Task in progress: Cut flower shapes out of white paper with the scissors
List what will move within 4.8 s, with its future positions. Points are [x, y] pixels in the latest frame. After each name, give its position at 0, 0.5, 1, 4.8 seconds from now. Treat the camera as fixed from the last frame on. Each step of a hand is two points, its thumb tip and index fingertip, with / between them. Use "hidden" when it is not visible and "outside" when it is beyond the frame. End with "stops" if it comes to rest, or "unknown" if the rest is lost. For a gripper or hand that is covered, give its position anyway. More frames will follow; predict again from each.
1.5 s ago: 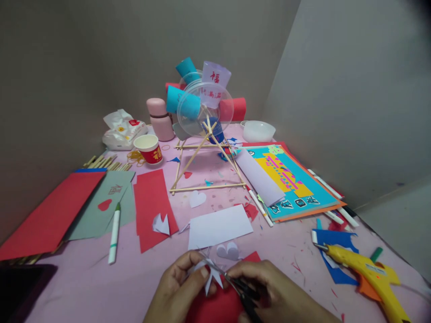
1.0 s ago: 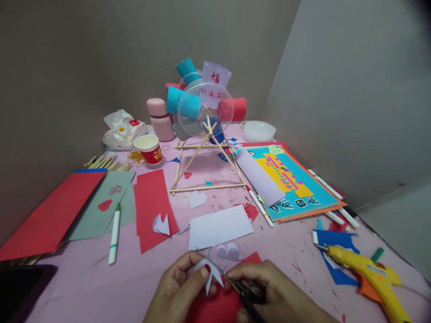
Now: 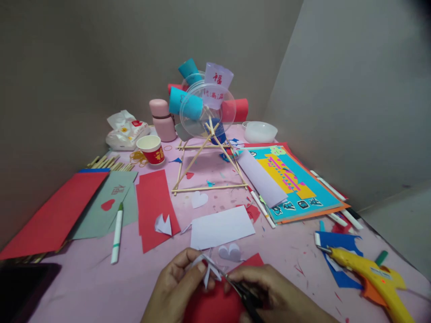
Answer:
black-handled scissors: [237, 288] [242, 269] [250, 258] [286, 227]
spiky white paper cutout: [208, 268] [208, 267] [227, 278] [223, 296]
right hand: outside/[226, 305] [233, 310]/[225, 277] [233, 291]/[235, 254] [240, 301]/[239, 306]

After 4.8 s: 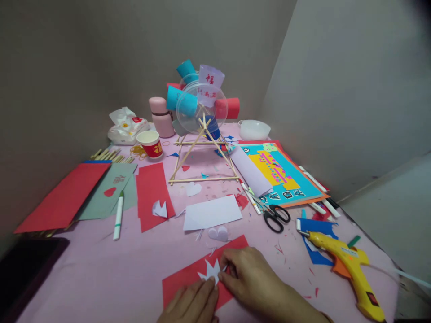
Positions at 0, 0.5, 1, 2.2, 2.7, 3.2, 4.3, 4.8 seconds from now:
white paper flower with rounded petals: [218, 234] [218, 234] [218, 254] [215, 248] [226, 230] [229, 228] [226, 228] [226, 230]
folded white paper scrap: [160, 209] [160, 209] [160, 209] [160, 209] [160, 209] [160, 209] [194, 191] [194, 191]
right hand: [225, 274]/[224, 277] [229, 247]/[226, 242] [230, 255]/[219, 256] [213, 247]/[219, 248] [230, 226]/[231, 232] [232, 226]/[233, 229] [234, 223]/[229, 228] [231, 226]/[229, 230]

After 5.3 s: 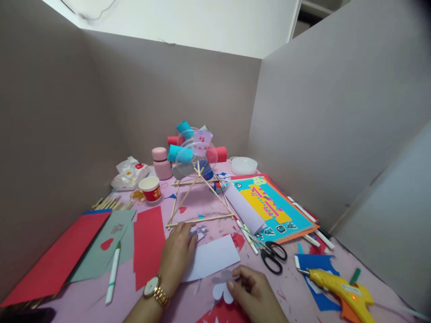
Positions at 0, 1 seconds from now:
white paper flower with rounded petals: [224, 286] [206, 283]
left hand: [193, 235]/[197, 232] [203, 272]/[199, 274]
right hand: [226, 281]/[228, 285] [232, 273]/[231, 282]

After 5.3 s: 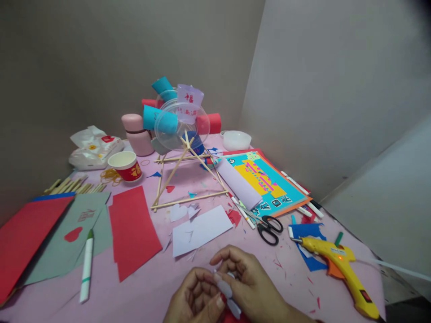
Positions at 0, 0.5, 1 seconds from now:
white paper flower with rounded petals: [226, 292] [217, 284] [202, 272]
right hand: [212, 276]/[211, 267] [224, 255]/[213, 257] [207, 281]/[214, 294]

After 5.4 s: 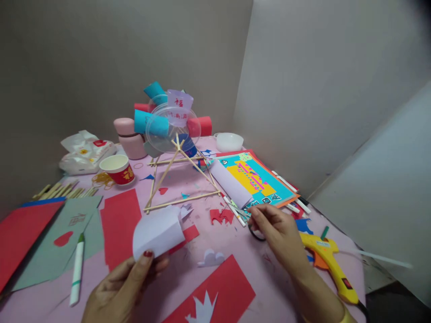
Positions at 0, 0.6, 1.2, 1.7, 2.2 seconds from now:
black-handled scissors: [252, 223] [252, 223] [249, 225] [217, 256] [246, 237]
rectangular white paper sheet: hidden [189, 247] [161, 239] [187, 250] [222, 220]
right hand: [252, 211]/[247, 218] [205, 274]/[213, 286] [259, 230]/[249, 220] [205, 283]/[219, 249] [228, 247]/[239, 224]

